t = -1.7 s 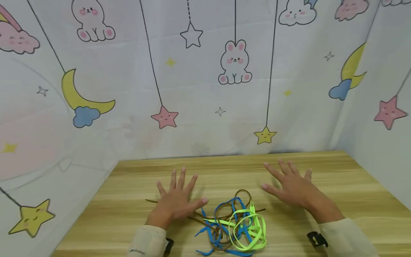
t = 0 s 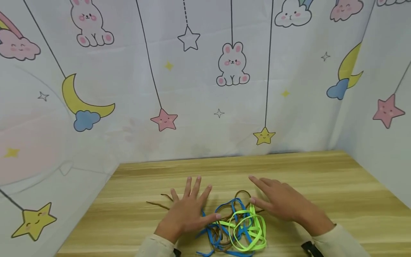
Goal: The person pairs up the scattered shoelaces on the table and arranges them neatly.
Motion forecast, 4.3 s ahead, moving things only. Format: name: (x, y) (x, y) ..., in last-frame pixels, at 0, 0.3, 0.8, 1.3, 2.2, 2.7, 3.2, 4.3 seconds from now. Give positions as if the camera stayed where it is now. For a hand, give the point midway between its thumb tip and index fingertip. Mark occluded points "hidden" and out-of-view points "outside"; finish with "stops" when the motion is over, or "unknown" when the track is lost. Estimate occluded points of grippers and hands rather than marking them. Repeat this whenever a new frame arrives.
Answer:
left hand: (212, 197) (215, 197) (218, 207) (221, 216) (220, 226) (221, 217) (218, 217) (226, 209)
right hand: (245, 186) (243, 188) (243, 197) (242, 209) (246, 214) (245, 211) (245, 209) (245, 206)

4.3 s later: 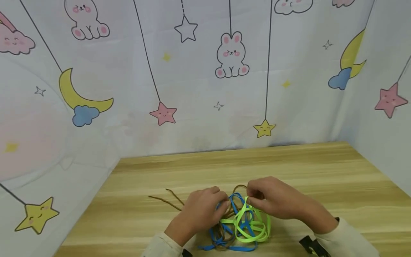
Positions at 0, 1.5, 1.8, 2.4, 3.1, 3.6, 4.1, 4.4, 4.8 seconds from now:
neon green shoelace: (245, 211) (237, 174) (233, 170) (228, 164) (231, 163) (232, 163) (235, 165) stops
left hand: (225, 202) (202, 183) (194, 177) (178, 168) (174, 167) (174, 167) (176, 171) (174, 174) (173, 174)
right hand: (244, 199) (265, 171) (266, 168) (270, 164) (279, 158) (282, 156) (284, 158) (285, 158) (289, 158)

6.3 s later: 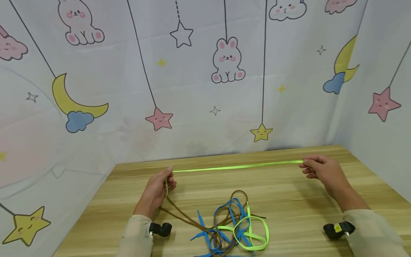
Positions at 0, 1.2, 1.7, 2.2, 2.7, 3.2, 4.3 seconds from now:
neon green shoelace: (237, 167) (240, 168) (241, 172) (240, 175) stops
left hand: (171, 171) (166, 171) (165, 171) (167, 171) (168, 170) (166, 171) (183, 173)
right hand: (298, 159) (305, 157) (305, 158) (302, 157) (301, 159) (302, 158) (264, 175)

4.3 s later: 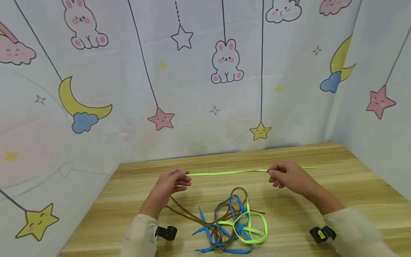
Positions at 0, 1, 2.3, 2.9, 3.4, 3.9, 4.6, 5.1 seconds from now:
neon green shoelace: (250, 227) (250, 227) (249, 223) (249, 207) (247, 195) (244, 187) (239, 181) (239, 177)
left hand: (184, 171) (212, 186) (224, 195) (237, 197) (237, 204) (231, 199) (216, 188) (211, 187)
right hand: (263, 172) (242, 203) (247, 206) (246, 190) (248, 187) (250, 182) (253, 177) (259, 170)

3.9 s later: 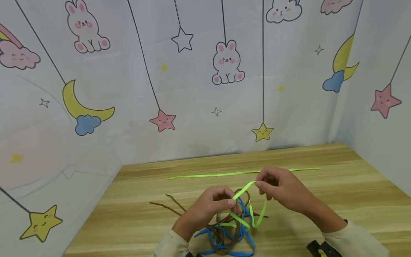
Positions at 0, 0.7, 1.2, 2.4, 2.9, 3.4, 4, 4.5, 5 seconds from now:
neon green shoelace: (245, 188) (240, 183) (240, 178) (241, 172) (237, 170) (235, 169) stops
left hand: (232, 201) (217, 189) (211, 189) (204, 185) (191, 179) (185, 175) (182, 175) stops
right hand: (251, 184) (254, 179) (260, 171) (267, 165) (268, 164) (271, 164) (273, 162) (274, 161) (276, 160)

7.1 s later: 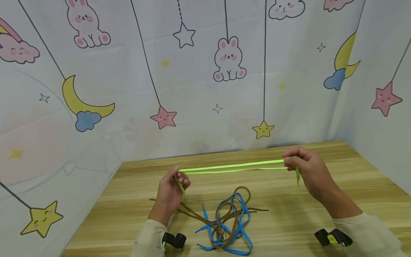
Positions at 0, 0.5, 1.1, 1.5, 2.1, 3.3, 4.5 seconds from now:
neon green shoelace: (234, 165) (232, 166) (235, 165) (237, 165) (239, 167) (242, 168) (243, 177)
left hand: (176, 171) (175, 170) (174, 170) (172, 172) (169, 172) (166, 173) (163, 172)
right hand: (278, 156) (277, 157) (284, 157) (289, 155) (295, 156) (305, 157) (306, 160)

